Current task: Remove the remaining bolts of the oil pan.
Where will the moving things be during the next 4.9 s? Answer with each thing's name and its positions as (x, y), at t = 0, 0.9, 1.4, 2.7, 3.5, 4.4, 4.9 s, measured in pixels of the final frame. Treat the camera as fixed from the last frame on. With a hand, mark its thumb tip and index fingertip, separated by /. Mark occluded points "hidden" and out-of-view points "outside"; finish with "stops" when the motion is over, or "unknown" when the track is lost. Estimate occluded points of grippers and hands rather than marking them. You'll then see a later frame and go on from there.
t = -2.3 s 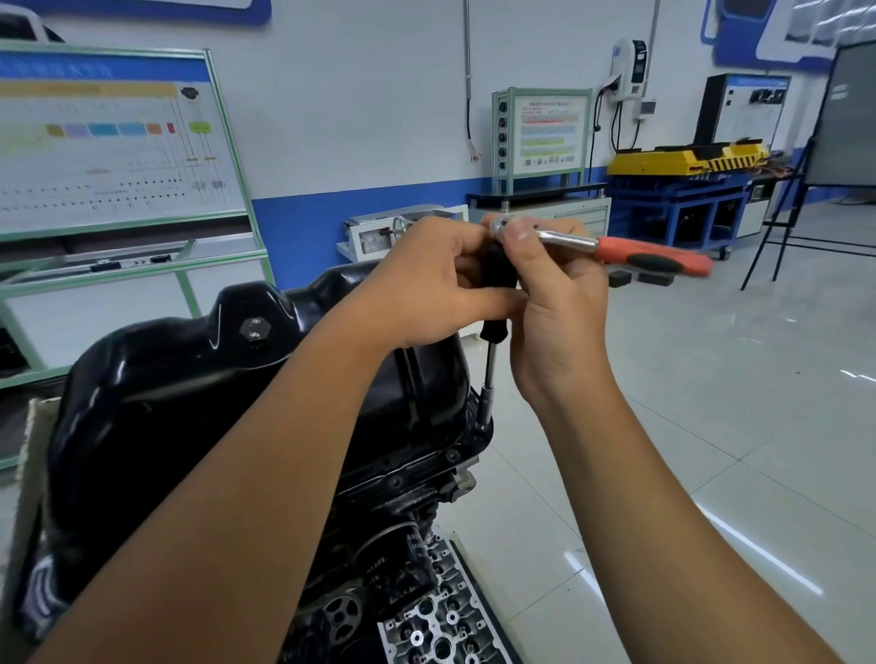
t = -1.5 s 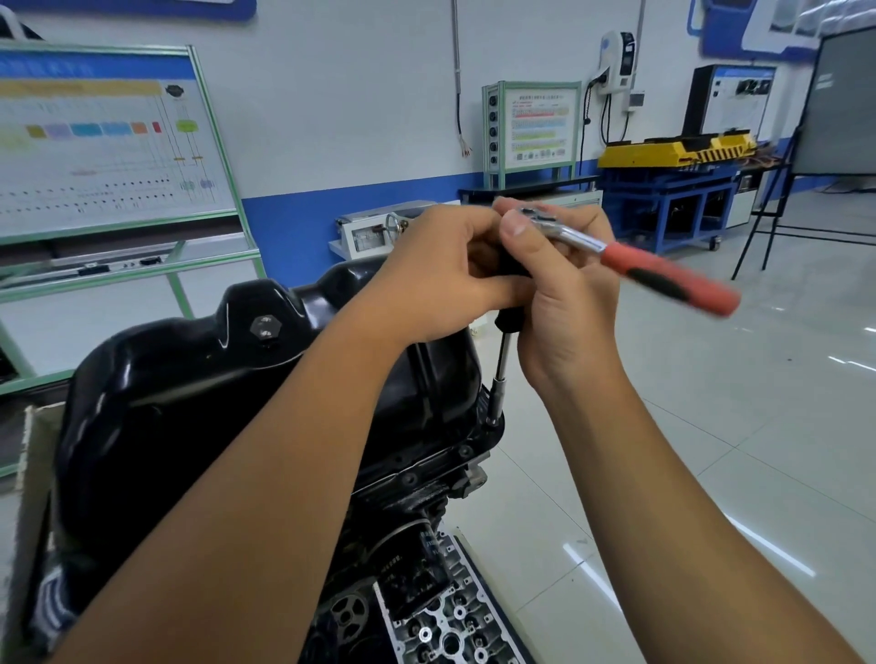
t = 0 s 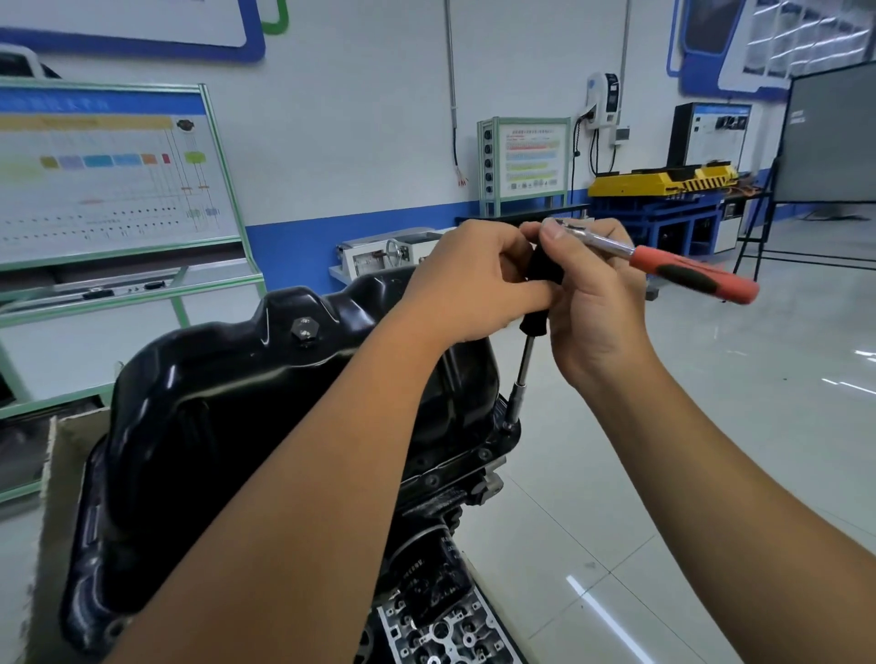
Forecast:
red-handled ratchet wrench with socket extension: (600, 244) (590, 230) (580, 238) (587, 241) (585, 247) (588, 234) (588, 246)
left hand: (558, 291)/(538, 279) (539, 288)/(552, 265) (552, 283)/(550, 256) (542, 292)/(554, 252) (550, 292)/(554, 260) (535, 280)/(546, 264) (545, 293)/(553, 248)
right hand: (539, 234)/(552, 233) (543, 221)/(532, 238) (527, 224)/(532, 236) (517, 233)/(539, 245) (516, 237)/(544, 247) (520, 222)/(519, 240) (519, 232)/(542, 246)

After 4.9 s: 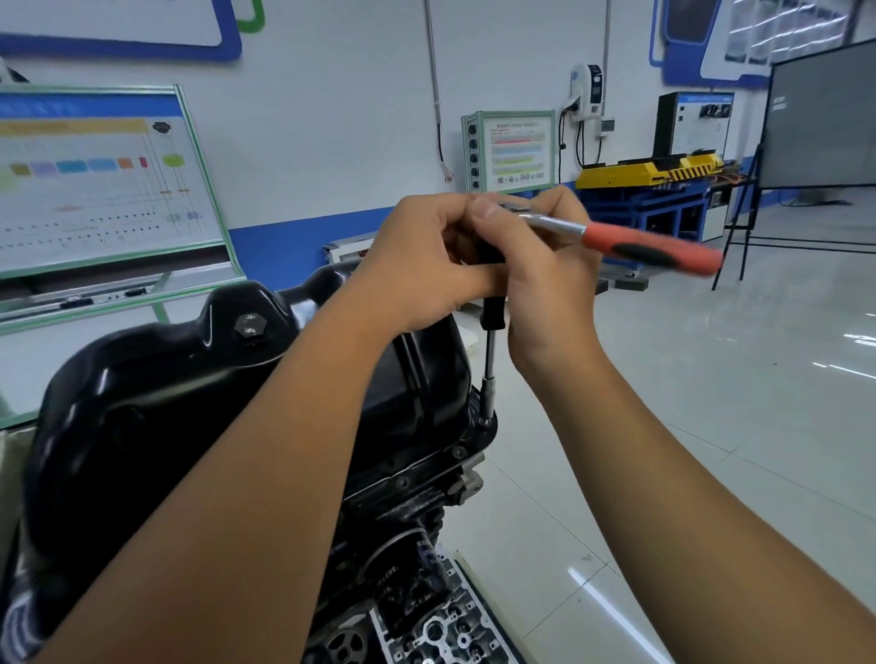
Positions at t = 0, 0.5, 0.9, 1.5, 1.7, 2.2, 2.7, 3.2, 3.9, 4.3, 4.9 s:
red-handled ratchet wrench with socket extension: (553, 226) (554, 215) (565, 215) (554, 225) (552, 222) (554, 226) (547, 215) (510, 211) (454, 169) (546, 303) (496, 450)
small metal oil pan bolt: hidden hidden hidden hidden hidden hidden hidden hidden (510, 376) (518, 431) (535, 550)
left hand: (511, 279)/(517, 231) (509, 274)/(511, 251) (506, 272)/(509, 250) (521, 279)/(526, 249) (524, 279)/(522, 253) (525, 277)/(531, 242) (515, 272)/(515, 245) (540, 271)/(501, 252) (500, 212)/(453, 214) (557, 319)/(539, 328) (527, 480)/(519, 465)
right hand: (480, 215)/(504, 228) (482, 208)/(473, 218) (497, 206)/(487, 217) (483, 224)/(501, 225) (485, 222)/(495, 223) (492, 218)/(516, 233) (479, 212)/(477, 224) (484, 426)/(476, 404) (510, 381)/(503, 381) (563, 360)/(558, 349) (527, 473)/(489, 467)

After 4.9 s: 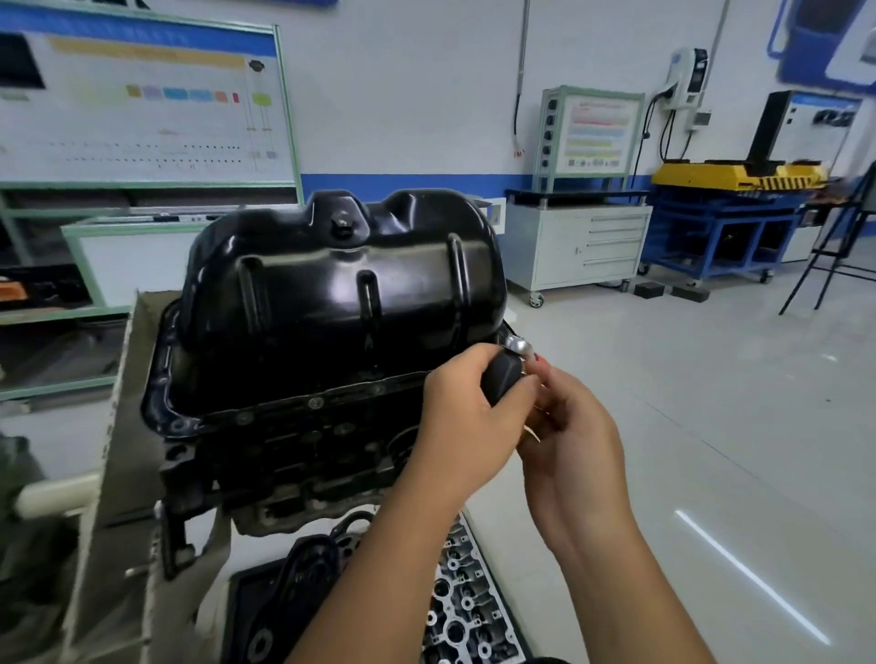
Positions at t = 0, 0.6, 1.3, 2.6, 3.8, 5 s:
red-handled ratchet wrench with socket extension: (515, 353) (411, 338) outside (533, 226) (663, 208) (657, 182)
left hand: (535, 379)/(531, 368) (366, 404)/(359, 399) outside (405, 387)/(407, 375) (537, 270)/(531, 272) (493, 274)/(474, 283)
right hand: (537, 376)/(506, 365) (325, 316)/(347, 289) outside (521, 165)/(483, 216) (607, 163)/(598, 190) (593, 152)/(588, 179)

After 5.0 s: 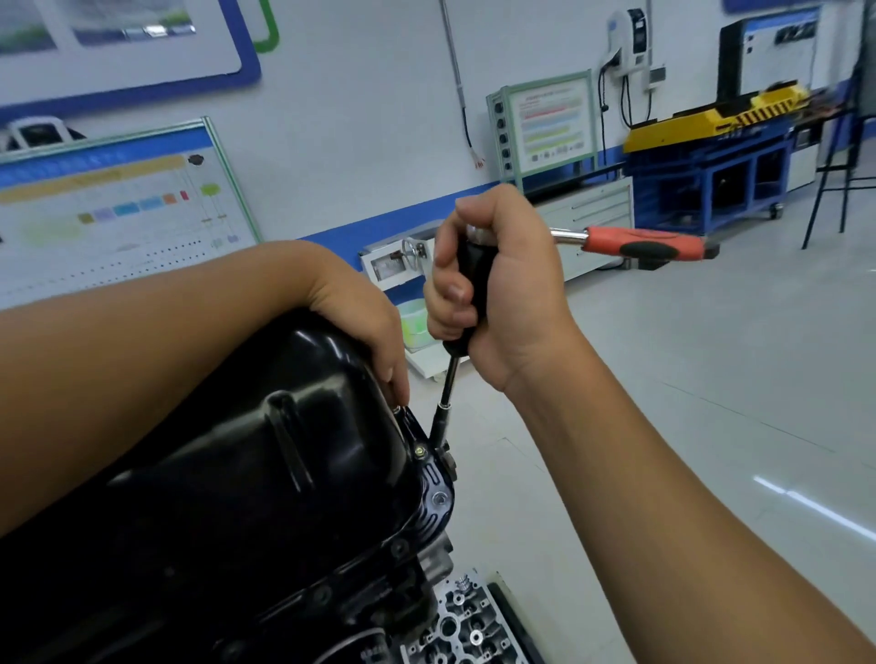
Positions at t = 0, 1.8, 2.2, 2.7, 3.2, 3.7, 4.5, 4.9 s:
red-handled ratchet wrench with socket extension: (561, 237) (477, 279) (410, 247) (406, 233) (392, 229) (425, 228) (426, 223) (463, 231)
left hand: (393, 396)/(389, 394) (469, 284)/(470, 269) (438, 218)/(436, 221) (408, 306)/(414, 296) (387, 318)/(402, 295) (414, 328)/(429, 305) (422, 319)/(442, 289) (432, 312)/(435, 302)
right hand: (456, 215)/(456, 261) (314, 281)/(355, 276) (329, 297)/(358, 317) (440, 208)/(441, 218) (413, 219)/(417, 222) (443, 204)/(424, 210) (427, 212)/(417, 218) (428, 215)/(420, 216)

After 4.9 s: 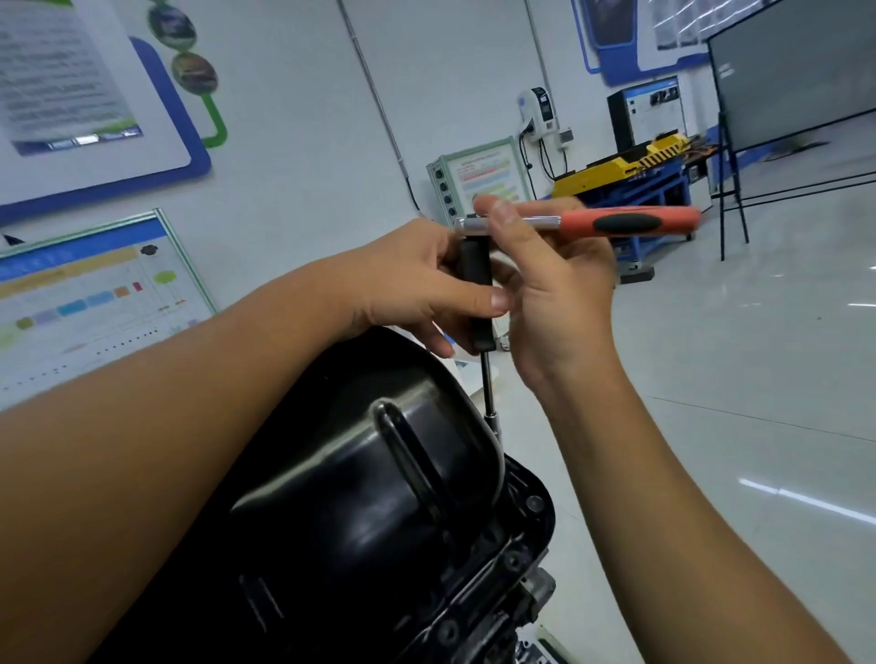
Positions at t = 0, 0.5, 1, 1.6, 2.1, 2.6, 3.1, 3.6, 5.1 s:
red-handled ratchet wrench with socket extension: (527, 223) (511, 223) (489, 222) (486, 219) (514, 217) (525, 215) (496, 217) (528, 220) (501, 218)
left hand: (502, 307)/(497, 301) (491, 312)/(502, 286) (486, 299)/(491, 289) (478, 295)/(482, 278) (474, 290)/(469, 278) (496, 290)/(484, 279) (489, 277)/(486, 278) (482, 275)/(472, 282) (508, 268)/(506, 281)
right hand: (492, 214)/(494, 211) (481, 223)/(484, 222) (490, 210)/(471, 225) (483, 210)/(463, 220) (487, 214)/(503, 220) (498, 213)/(506, 213) (495, 212)/(467, 223) (499, 216)/(502, 216) (500, 209)/(472, 223)

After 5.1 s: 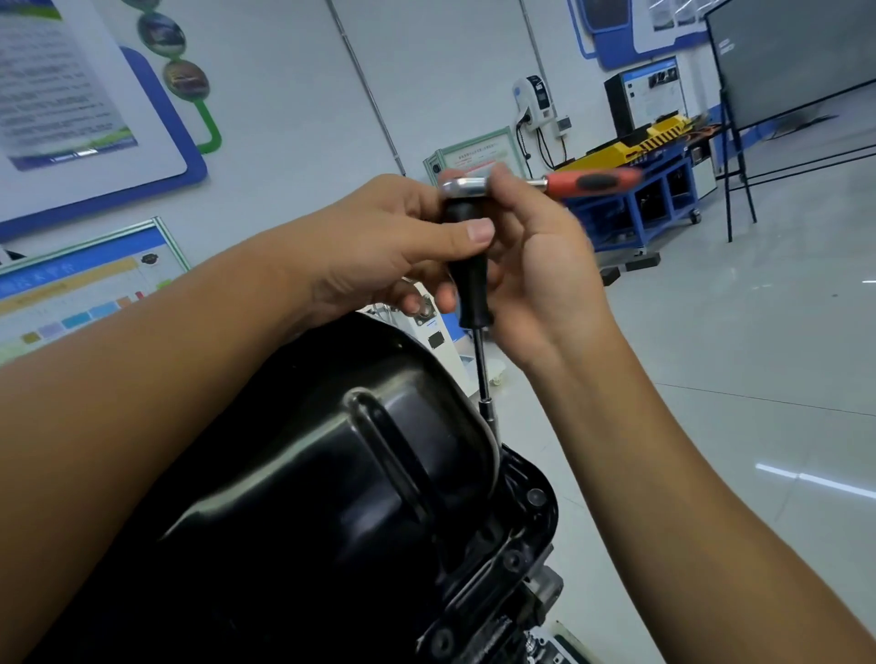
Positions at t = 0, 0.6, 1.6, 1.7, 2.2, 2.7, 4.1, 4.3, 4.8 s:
red-handled ratchet wrench with socket extension: (485, 186) (489, 183) (485, 185) (478, 188) (513, 180) (486, 184) (526, 181) (510, 184) (524, 181)
left hand: (494, 240)/(494, 256) (485, 260)/(460, 270) (505, 246)/(490, 259) (498, 246)/(480, 260) (496, 249)/(466, 255) (490, 258)/(489, 247) (484, 248)/(464, 256) (485, 254)/(481, 245) (495, 262)/(487, 256)
right hand: (483, 177)/(453, 194) (470, 192)/(478, 185) (481, 171)/(442, 197) (477, 177)/(450, 193) (477, 180)/(499, 187) (487, 173)/(470, 185) (492, 175)/(511, 177) (509, 176)/(497, 187) (493, 174)/(492, 171)

